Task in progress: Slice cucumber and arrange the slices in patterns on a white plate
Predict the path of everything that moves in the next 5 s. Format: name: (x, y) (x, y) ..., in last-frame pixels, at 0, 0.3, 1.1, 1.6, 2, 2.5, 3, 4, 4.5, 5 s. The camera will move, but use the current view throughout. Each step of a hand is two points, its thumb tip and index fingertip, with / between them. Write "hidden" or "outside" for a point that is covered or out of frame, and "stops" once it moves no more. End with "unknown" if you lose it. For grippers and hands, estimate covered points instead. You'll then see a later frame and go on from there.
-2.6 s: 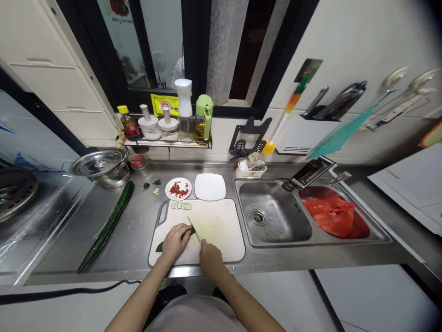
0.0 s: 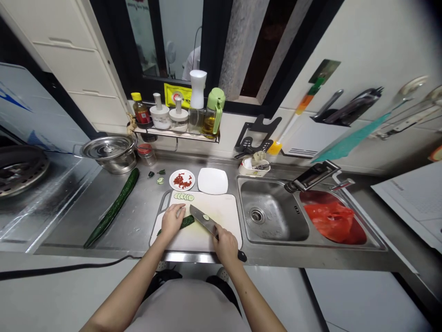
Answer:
kitchen knife with black handle: (210, 225) (211, 227) (220, 229) (220, 227) (221, 226) (220, 225) (218, 223) (202, 223) (199, 223) (197, 221)
round cucumber slice: (206, 218) (203, 216) (189, 199) (190, 195) (194, 198) stops
left hand: (184, 209)/(186, 205) (199, 214)/(200, 209) (193, 202)/(194, 200) (190, 197)/(191, 195) (193, 199)/(194, 198) (193, 199)/(195, 198) (186, 203)/(187, 200) (190, 220)/(192, 219) stops
right hand: (216, 236)/(216, 227) (215, 236)/(214, 223) (227, 239)/(225, 229) (226, 237)/(225, 227) (226, 237)/(225, 227) (226, 235)/(225, 227) (225, 231)/(223, 227) (207, 231)/(206, 233) (204, 232)/(204, 233) (204, 231)/(202, 231)

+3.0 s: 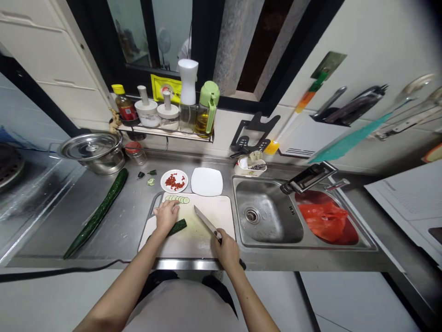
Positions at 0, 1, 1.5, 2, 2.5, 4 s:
kitchen knife with black handle: (211, 228) (194, 228) (190, 229) (189, 226) (188, 224) (190, 233)
left hand: (178, 206)/(179, 203) (182, 225)/(184, 223) stops
right hand: (218, 237)/(217, 232) (199, 237)/(199, 239) (196, 239)/(196, 239) (195, 237)/(195, 236) (194, 237)/(193, 235) (197, 246)/(195, 244)

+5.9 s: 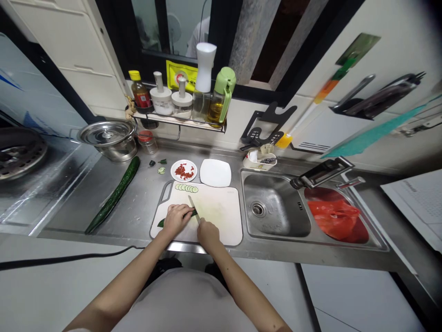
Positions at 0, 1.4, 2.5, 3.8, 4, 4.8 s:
kitchen knife with black handle: (196, 213) (199, 218) (213, 221) (218, 222) (218, 222) (216, 217)
round cucumber slice: hidden hidden (202, 209) (197, 191) stops
left hand: (191, 212)/(194, 211) (192, 212)/(194, 211) (199, 209)/(200, 205) (194, 189)/(196, 189) (195, 189)/(196, 190) (187, 220)/(187, 207)
right hand: (202, 226)/(201, 224) (205, 231)/(204, 230) (215, 229)/(214, 216) (225, 232)/(224, 222) (225, 232)/(225, 223) (223, 225)/(223, 221)

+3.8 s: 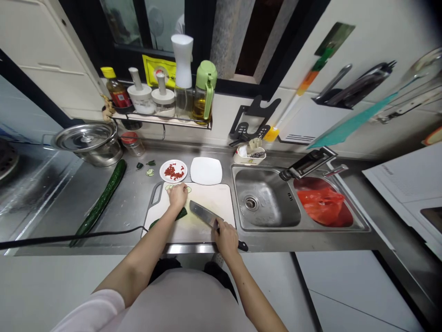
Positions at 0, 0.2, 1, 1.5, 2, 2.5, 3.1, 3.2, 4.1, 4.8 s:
kitchen knife with black handle: (211, 219) (211, 220) (208, 214) (208, 213) (209, 212) (210, 214) (212, 216) (213, 215) (209, 213) (194, 221)
short cut cucumber: (171, 218) (171, 218) (170, 217) (152, 197) (144, 191) (142, 192) stops
round cucumber slice: (189, 190) (189, 190) (188, 188) (188, 188) (188, 188) (188, 188) (188, 188) (188, 188) hidden (180, 208)
left hand: (185, 189)/(187, 188) (185, 188)/(187, 189) (179, 221)/(179, 208) (157, 200)/(155, 189) (149, 192)/(145, 183) (151, 191)/(143, 180) (185, 190)/(186, 184) (188, 189)/(189, 185) unknown
right hand: (218, 229)/(217, 219) (218, 229)/(217, 220) (215, 223)/(215, 218) (214, 221)/(215, 218) (214, 221)/(215, 218) (215, 222)/(215, 219) (218, 225)/(218, 221) (219, 225)/(219, 220) (216, 223)/(215, 219) (203, 231)/(202, 233)

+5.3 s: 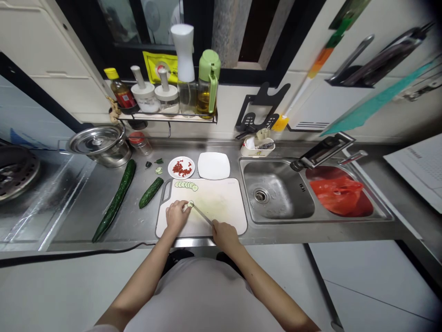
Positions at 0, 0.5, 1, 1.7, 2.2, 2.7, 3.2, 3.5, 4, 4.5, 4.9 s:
kitchen knife with black handle: (205, 217) (205, 217) (204, 216) (203, 215) (204, 213) (211, 213) (216, 213) (215, 212) (217, 211) (220, 211) (222, 212)
round cucumber slice: (191, 204) (191, 204) (191, 204) (190, 204) (190, 204) (190, 204) (191, 203) (180, 194) stops
left hand: (189, 206)/(188, 204) (189, 207)/(188, 205) (189, 207)/(188, 205) (189, 206)/(187, 204) (189, 206)/(187, 204) (189, 206)/(187, 203) (188, 202)/(188, 202) (178, 194)/(178, 194) (174, 192)/(176, 191) (193, 188)/(194, 184) (193, 188)/(194, 187)
right hand: (216, 227)/(215, 227) (217, 228)/(215, 227) (216, 228)/(213, 226) (216, 226)/(211, 225) (218, 222)/(214, 221) (220, 220)/(220, 221) (225, 223)/(225, 226) (224, 221)/(225, 225) (225, 220)/(225, 223) (229, 221)/(229, 224) (230, 221)/(230, 224)

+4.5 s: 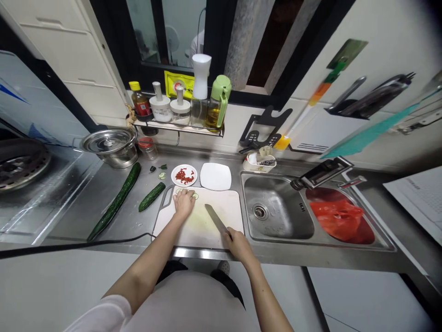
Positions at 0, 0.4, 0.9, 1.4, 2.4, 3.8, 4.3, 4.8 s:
kitchen knife with black handle: (218, 222) (220, 223) (207, 226) (204, 228) (202, 225) (203, 221) (215, 223) (215, 219)
round cucumber slice: (196, 196) (196, 197) (189, 212) stops
left hand: (193, 196)/(194, 192) (193, 196)/(195, 195) (186, 211)/(187, 210) stops
right hand: (226, 233)/(226, 236) (227, 234)/(227, 237) (216, 237)/(216, 239) (214, 240)/(213, 240) (214, 237)/(210, 235) (219, 229)/(214, 228) (222, 232)/(222, 234) (223, 231)/(223, 233)

